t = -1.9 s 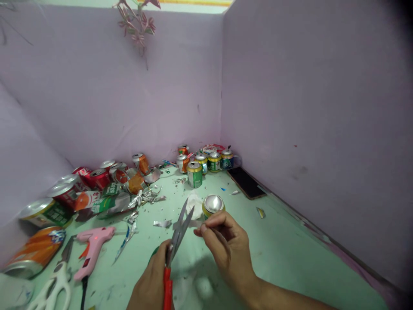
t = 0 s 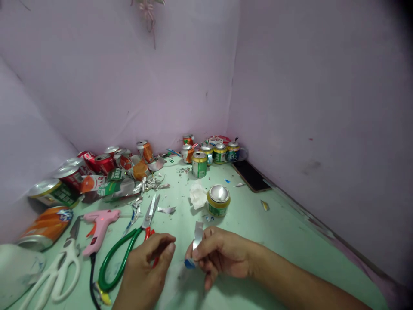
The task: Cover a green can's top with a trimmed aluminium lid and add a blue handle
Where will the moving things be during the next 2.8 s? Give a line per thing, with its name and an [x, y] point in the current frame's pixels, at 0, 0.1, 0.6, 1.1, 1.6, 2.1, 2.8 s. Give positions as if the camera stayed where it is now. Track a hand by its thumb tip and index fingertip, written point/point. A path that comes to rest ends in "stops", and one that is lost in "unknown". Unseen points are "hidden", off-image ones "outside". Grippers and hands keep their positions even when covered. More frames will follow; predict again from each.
blue and silver aluminium strip: [196, 247] [195, 251] [187, 269] [189, 264] [190, 269] [188, 278] [181, 234]
left hand: [175, 244]/[175, 245] [184, 247]/[183, 249] [186, 251]/[182, 261] [188, 251]/[180, 263] [189, 255]/[182, 265] [189, 259]/[186, 270] [103, 232]/[102, 228]
right hand: [195, 260]/[188, 262] [195, 266]/[188, 268] [180, 265]/[192, 270] [184, 242]/[188, 246] [184, 242]/[189, 245] [184, 252]/[181, 255] [184, 246]/[184, 225]

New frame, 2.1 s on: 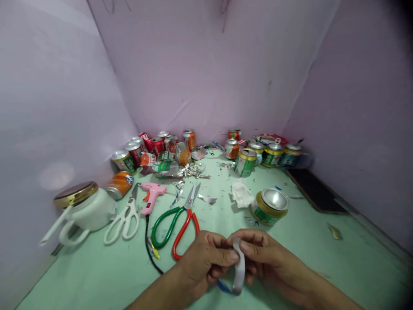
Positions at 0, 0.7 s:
blue and silver aluminium strip: [239, 270] [229, 225]
left hand: [242, 253]/[235, 262] [156, 199]/[154, 196]
right hand: [238, 244]/[230, 246] [235, 239]/[230, 218]

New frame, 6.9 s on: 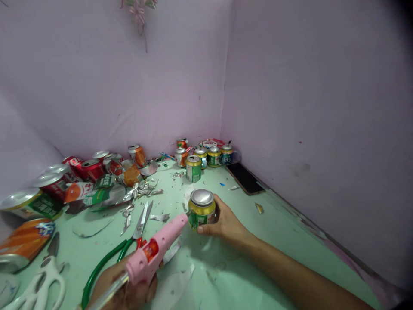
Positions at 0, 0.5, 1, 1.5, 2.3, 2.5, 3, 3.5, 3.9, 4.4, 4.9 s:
blue and silver aluminium strip: [172, 253] [172, 253] [172, 253] [167, 248] [158, 237] [163, 231] [164, 224] [177, 217] [156, 249] [149, 271] [159, 269]
green and yellow can with aluminium lid: [202, 209] [204, 206] [203, 208] [203, 208] [200, 213] [200, 214] [195, 238] [210, 223] [200, 238] [187, 243] [187, 246]
right hand: [196, 231]/[199, 199] [199, 225]/[201, 198] [197, 227]/[200, 200] [197, 226]/[201, 200] [196, 232]/[197, 201] [197, 233]/[196, 203] [210, 259]/[183, 229] [232, 234]/[195, 218] [220, 244]/[189, 234] [189, 267]/[181, 239] [187, 271]/[180, 240]

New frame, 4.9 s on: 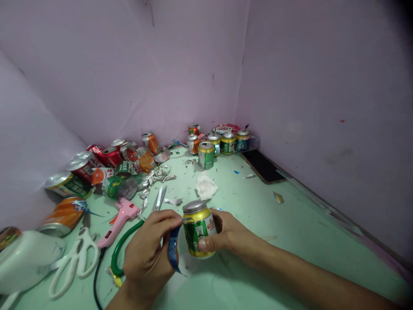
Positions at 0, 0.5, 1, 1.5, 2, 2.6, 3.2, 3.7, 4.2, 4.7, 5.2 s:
left hand: [174, 227]/[182, 223] [175, 227]/[184, 224] [175, 228]/[186, 224] [175, 228]/[186, 222] [176, 230]/[187, 225] [174, 230]/[185, 224] [179, 228]/[187, 223] [182, 227]/[193, 222] [184, 227]/[193, 222] [180, 224]/[190, 220] [181, 228]/[192, 222]

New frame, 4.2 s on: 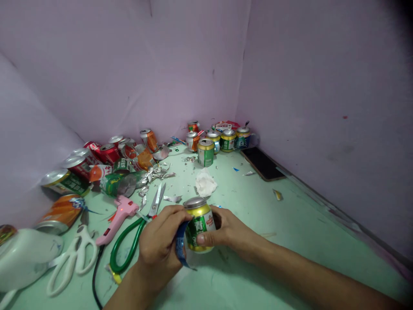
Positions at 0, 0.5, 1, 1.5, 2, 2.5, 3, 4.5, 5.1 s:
blue and silver aluminium strip: [180, 242] [178, 244] [175, 245] [175, 245] [175, 245] [175, 245] [190, 233] [195, 207] [206, 207]
green and yellow can with aluminium lid: [199, 226] [199, 227] [199, 227] [199, 227] [199, 226] [199, 226] [201, 221] [207, 209] [203, 213]
left hand: [184, 224]/[192, 220] [179, 222]/[189, 217] [180, 225]/[191, 219] [178, 225]/[192, 220] [179, 227]/[192, 221] [179, 226]/[193, 220] [177, 217]/[188, 202] [194, 222]/[193, 232] [194, 220]/[196, 225]
right hand: [198, 247]/[194, 220] [198, 248]/[192, 219] [198, 248]/[194, 220] [197, 251]/[193, 221] [197, 250]/[193, 221] [198, 249]/[194, 222] [200, 237]/[196, 214] [205, 214]/[198, 202] [203, 214]/[196, 214]

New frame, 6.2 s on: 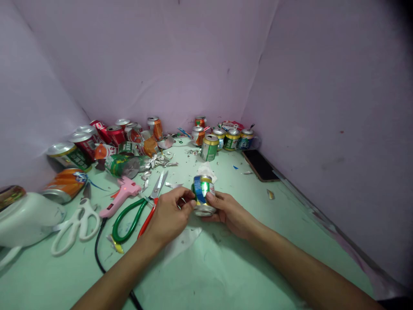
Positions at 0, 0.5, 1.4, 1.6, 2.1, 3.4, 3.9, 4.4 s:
scissors with red and green handles: [151, 200] [151, 200] [151, 200] [151, 200] [151, 200] hidden hidden [161, 232]
blue and silver aluminium strip: [199, 189] [200, 193] [203, 194] [203, 195] [208, 191] [206, 189] [207, 193] [207, 193]
left hand: [194, 202]/[195, 202] [193, 203]/[196, 204] [187, 197]/[190, 197] [188, 196]/[191, 197] [165, 197]/[165, 198] unknown
right hand: [205, 194]/[196, 196] [210, 196]/[211, 205] [204, 193]/[196, 198] [204, 194]/[197, 197] [215, 189]/[203, 179] [199, 175]/[199, 177] [200, 189]/[198, 182] [200, 188]/[199, 181]

